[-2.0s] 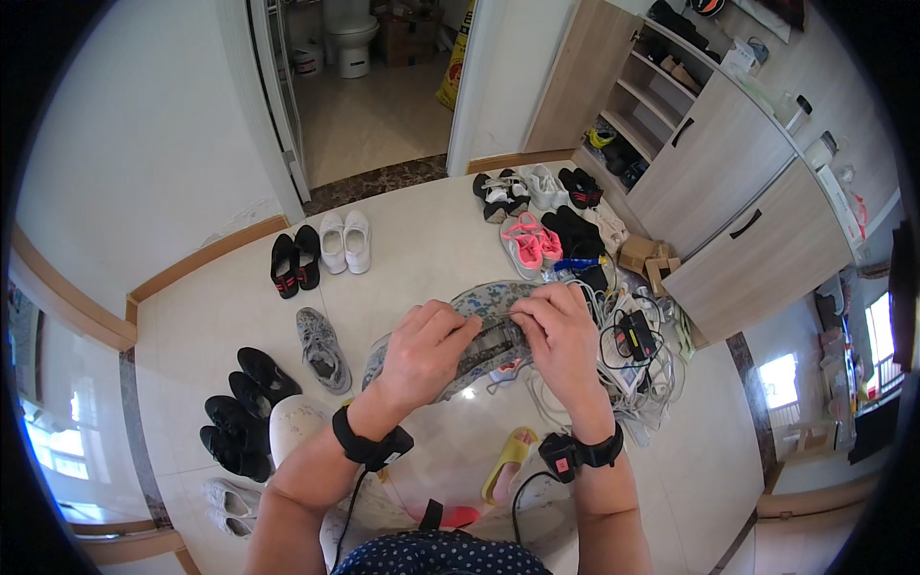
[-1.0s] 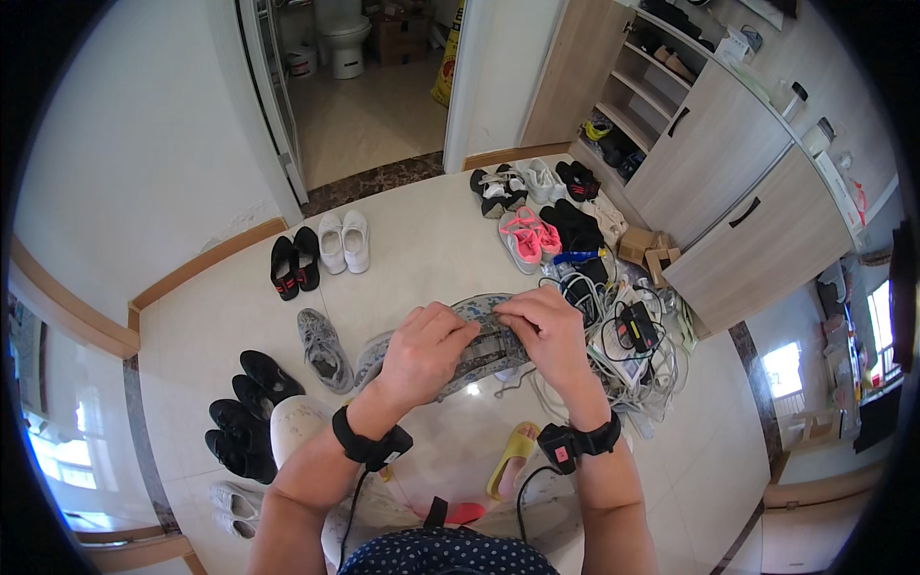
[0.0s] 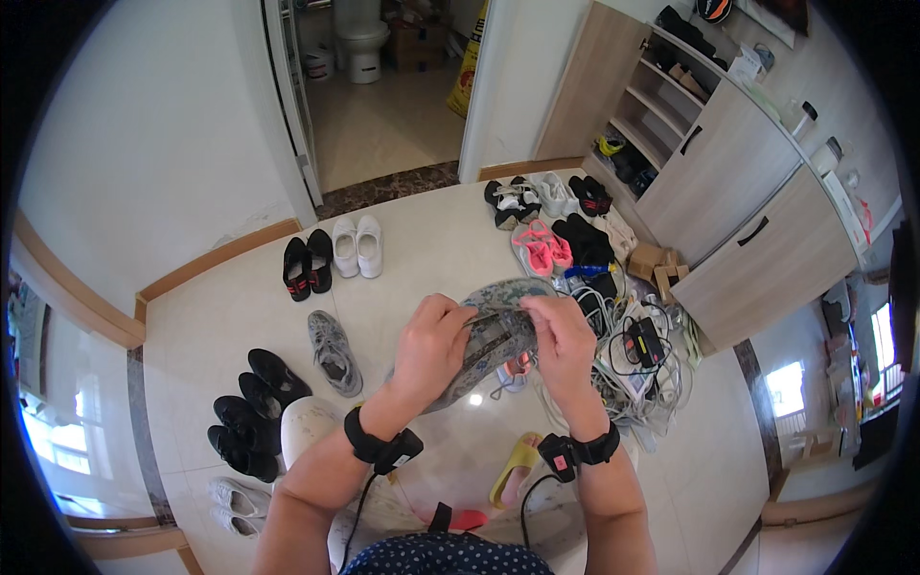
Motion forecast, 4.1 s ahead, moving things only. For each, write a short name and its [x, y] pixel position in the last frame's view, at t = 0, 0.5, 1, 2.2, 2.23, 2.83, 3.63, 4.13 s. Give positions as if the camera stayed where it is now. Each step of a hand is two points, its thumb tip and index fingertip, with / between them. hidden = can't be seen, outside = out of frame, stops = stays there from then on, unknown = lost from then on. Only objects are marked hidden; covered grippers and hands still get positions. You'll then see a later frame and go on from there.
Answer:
gray shoelace: [497, 310] [489, 323] [480, 328] [496, 300] [499, 301] [498, 303] [492, 305] [483, 306]
left hand: [462, 329]/[474, 310] [474, 338]/[484, 314] [470, 334]/[479, 317] [445, 317]/[446, 295] [446, 318]/[447, 296] [452, 321]/[454, 300] stops
right hand: [529, 319]/[523, 307] [496, 332]/[503, 321] [494, 339]/[503, 335] [533, 324]/[531, 314] [534, 323]/[533, 314] [526, 321]/[532, 314] [516, 328]/[520, 316] [483, 348]/[528, 287]

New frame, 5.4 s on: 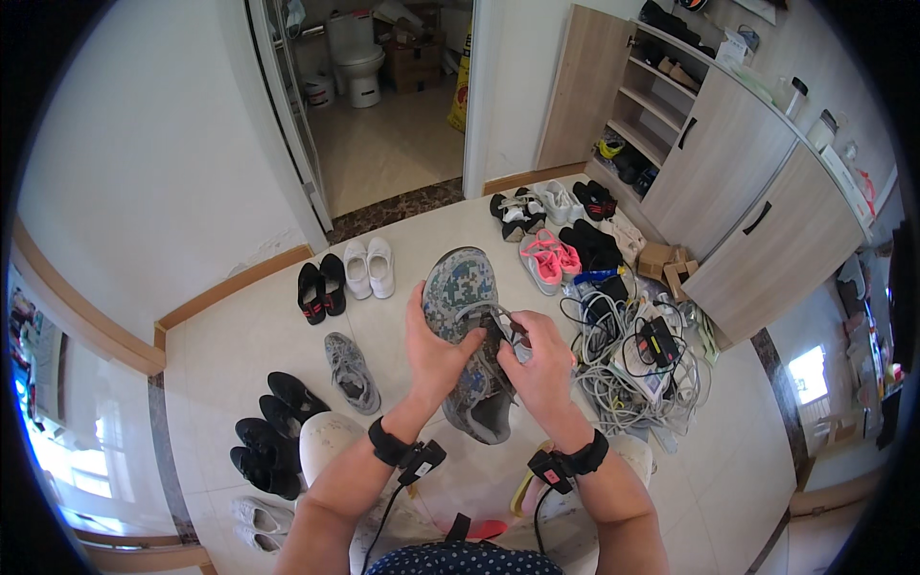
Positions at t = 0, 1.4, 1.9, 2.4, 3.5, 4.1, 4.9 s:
gray camouflage sneaker: [470, 342] [484, 355] [441, 338] [447, 347] [442, 348] [456, 335] [458, 342]
gray shoelace: [489, 315] [505, 329] [499, 343] [491, 330] [512, 367] [502, 316] [492, 340]
left hand: [480, 333]/[425, 285] [456, 335]/[482, 326] [404, 292]/[441, 289] [404, 290]/[451, 289] [419, 307]/[440, 308] [432, 330]/[445, 305] [441, 339]/[450, 315]
right hand: [508, 346]/[520, 315] [517, 340]/[521, 328] [544, 400]/[549, 396] [531, 393]/[512, 376] [590, 458]/[575, 463] [505, 371]/[506, 347] [493, 361]/[496, 362]

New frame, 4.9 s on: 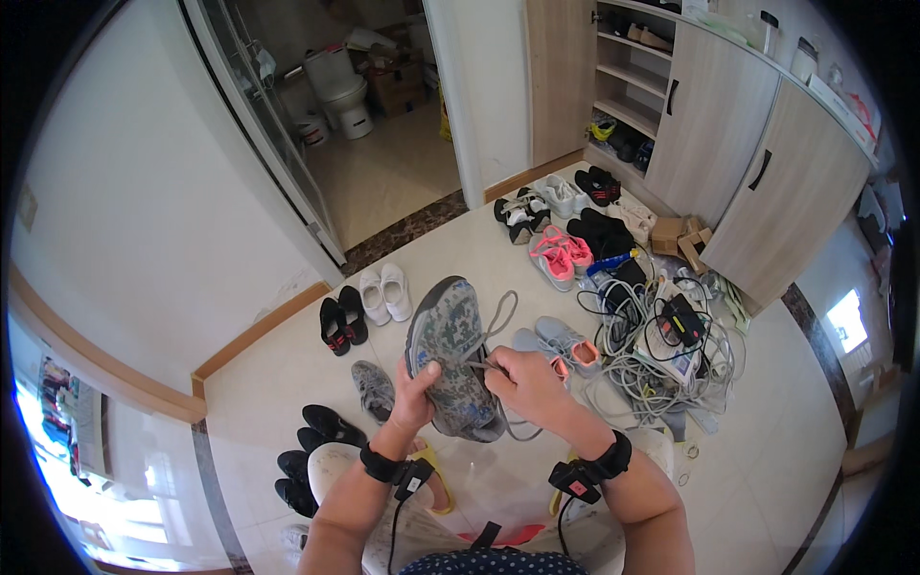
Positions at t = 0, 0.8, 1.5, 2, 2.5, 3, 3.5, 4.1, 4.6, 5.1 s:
gray camouflage sneaker: [451, 359] [421, 357] [430, 352] [427, 350] [420, 350] [424, 354] [419, 351] [440, 363] [454, 377] [461, 392]
gray shoelace: [484, 352] [479, 355] [490, 369] [496, 373] [490, 383] [476, 371] [482, 391] [495, 401] [488, 389] [488, 378]
left hand: [432, 359]/[443, 333] [387, 335]/[413, 324] [394, 341]/[420, 320] [389, 342]/[413, 319] [377, 349]/[406, 315] [385, 355]/[414, 323] [383, 359]/[409, 323] [409, 356]/[431, 327] [433, 353]/[454, 337] [453, 357]/[467, 349]
right hand: [487, 373]/[492, 374] [555, 389]/[558, 380] [527, 358]/[522, 345] [557, 348]/[549, 338] [541, 357]/[540, 334] [505, 388]/[506, 379] [532, 387]/[506, 378] [515, 377]/[505, 366] [505, 379]/[497, 366] [504, 393]/[494, 378]

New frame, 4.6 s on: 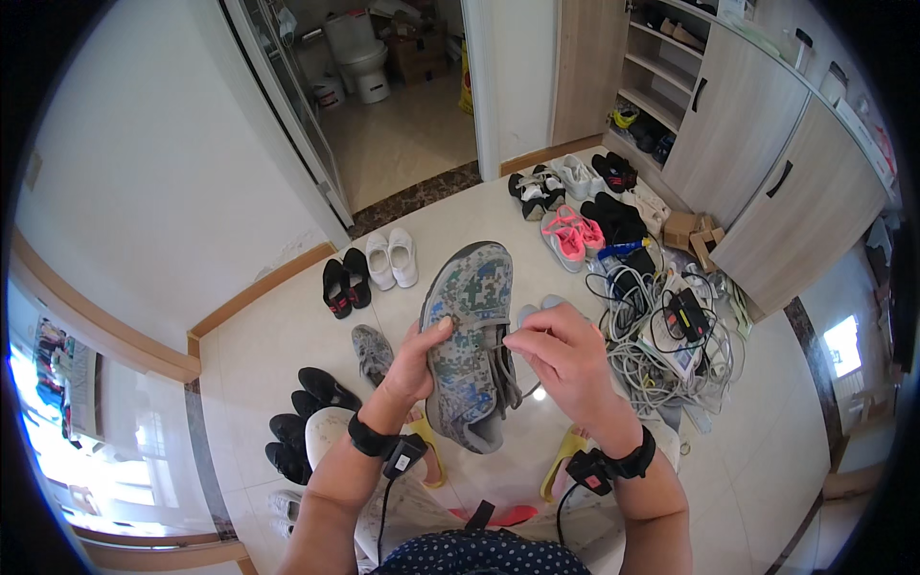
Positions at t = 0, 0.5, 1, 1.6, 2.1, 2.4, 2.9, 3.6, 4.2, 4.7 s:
gray camouflage sneaker: [466, 346] [472, 363] [470, 371] [471, 371] [470, 353] [471, 355] [471, 357] [472, 356] [466, 352] [426, 324]
gray shoelace: [505, 361] [504, 349] [495, 343] [492, 345] [492, 326] [493, 327] [491, 324] [493, 324] [491, 320] [485, 306]
left hand: [447, 319]/[468, 305] [467, 325]/[481, 318] [474, 329]/[481, 323] [470, 326]/[482, 323] [446, 312]/[476, 311] [446, 314]/[477, 311] [450, 316]/[476, 314] [450, 318]/[476, 313] [439, 315]/[469, 310] [379, 296]/[414, 278]
right hand: [523, 351]/[517, 337] [519, 366]/[511, 349] [504, 369]/[501, 360] [503, 359]/[494, 348] [513, 347]/[508, 335] [499, 349]/[494, 335] [495, 344]/[491, 331] [498, 348]/[492, 334] [496, 347]/[491, 340] [576, 319]/[576, 309]

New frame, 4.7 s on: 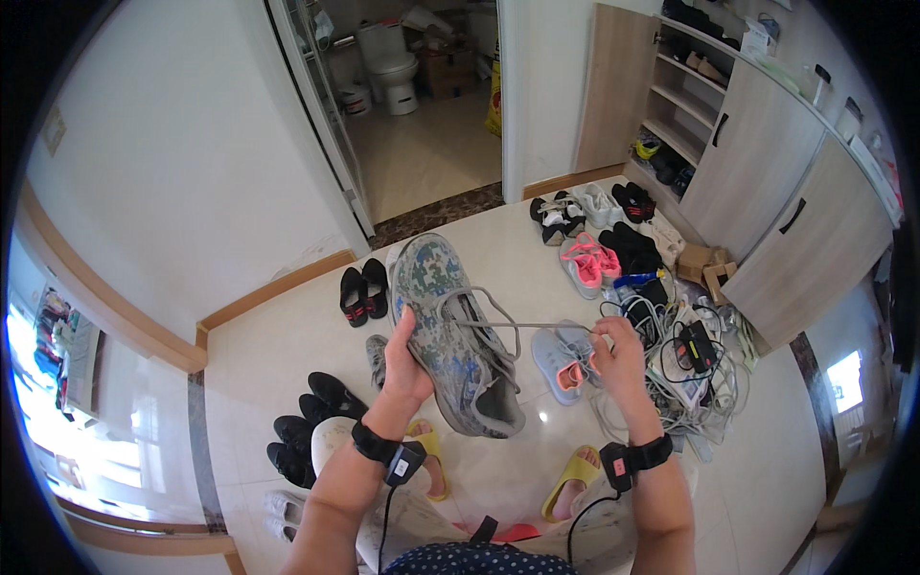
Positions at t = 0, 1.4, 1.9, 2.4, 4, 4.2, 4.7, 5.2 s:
gray camouflage sneaker: [450, 338] [436, 329] [466, 343] [447, 332] [465, 359] [486, 378] [454, 352] [492, 381]
gray shoelace: [506, 325] [502, 338] [543, 388] [513, 362] [510, 342] [498, 360] [515, 340] [509, 365]
left hand: [407, 307]/[441, 293] [383, 311]/[417, 285] [427, 326]/[461, 306] [410, 321]/[435, 299] [413, 333]/[485, 310] [428, 332]/[514, 326] [407, 318]/[457, 306] [440, 326]/[519, 332]
right hand: [592, 343]/[593, 333] [617, 348]/[612, 346] [624, 327]/[605, 333] [546, 387]/[554, 386] [570, 343]/[573, 340] [535, 361]/[536, 359] [599, 345]/[591, 338] [543, 366]/[542, 358]

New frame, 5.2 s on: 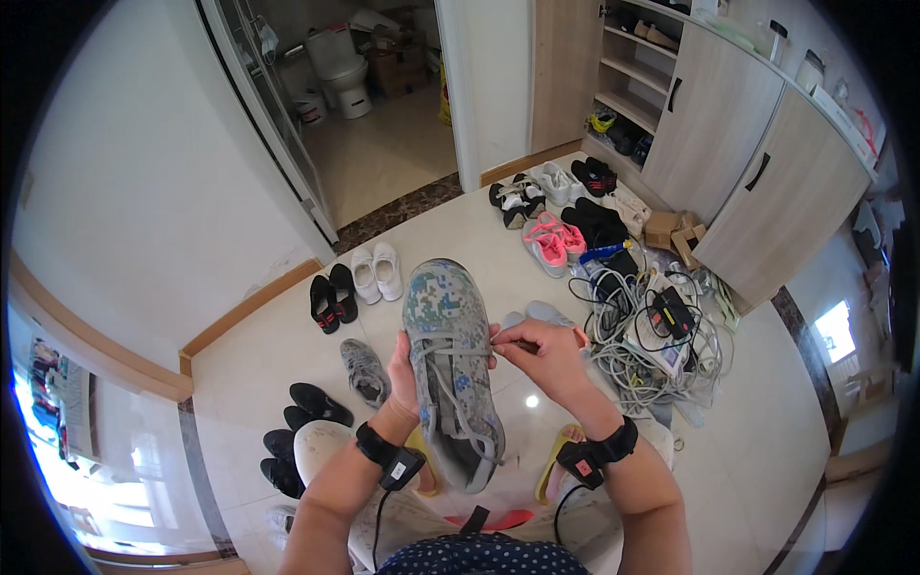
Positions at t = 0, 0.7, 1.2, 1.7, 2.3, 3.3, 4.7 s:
gray camouflage sneaker: [451, 369] [448, 361] [458, 370] [455, 368] [459, 367] [458, 361] [433, 341]
gray shoelace: [467, 352] [475, 334] [469, 347] [465, 345] [476, 346] [483, 342] [464, 329]
left hand: [392, 321]/[475, 318] [395, 317]/[465, 307] [407, 321]/[476, 323] [407, 320]/[467, 316] [416, 330]/[459, 320] [430, 334]/[459, 326] [398, 319]/[424, 304]
right hand: [502, 349]/[500, 342] [531, 347]/[521, 331] [513, 344]/[502, 327] [510, 351]/[500, 341] [514, 365]/[503, 346] [499, 356]/[500, 332] [501, 354]/[506, 344]

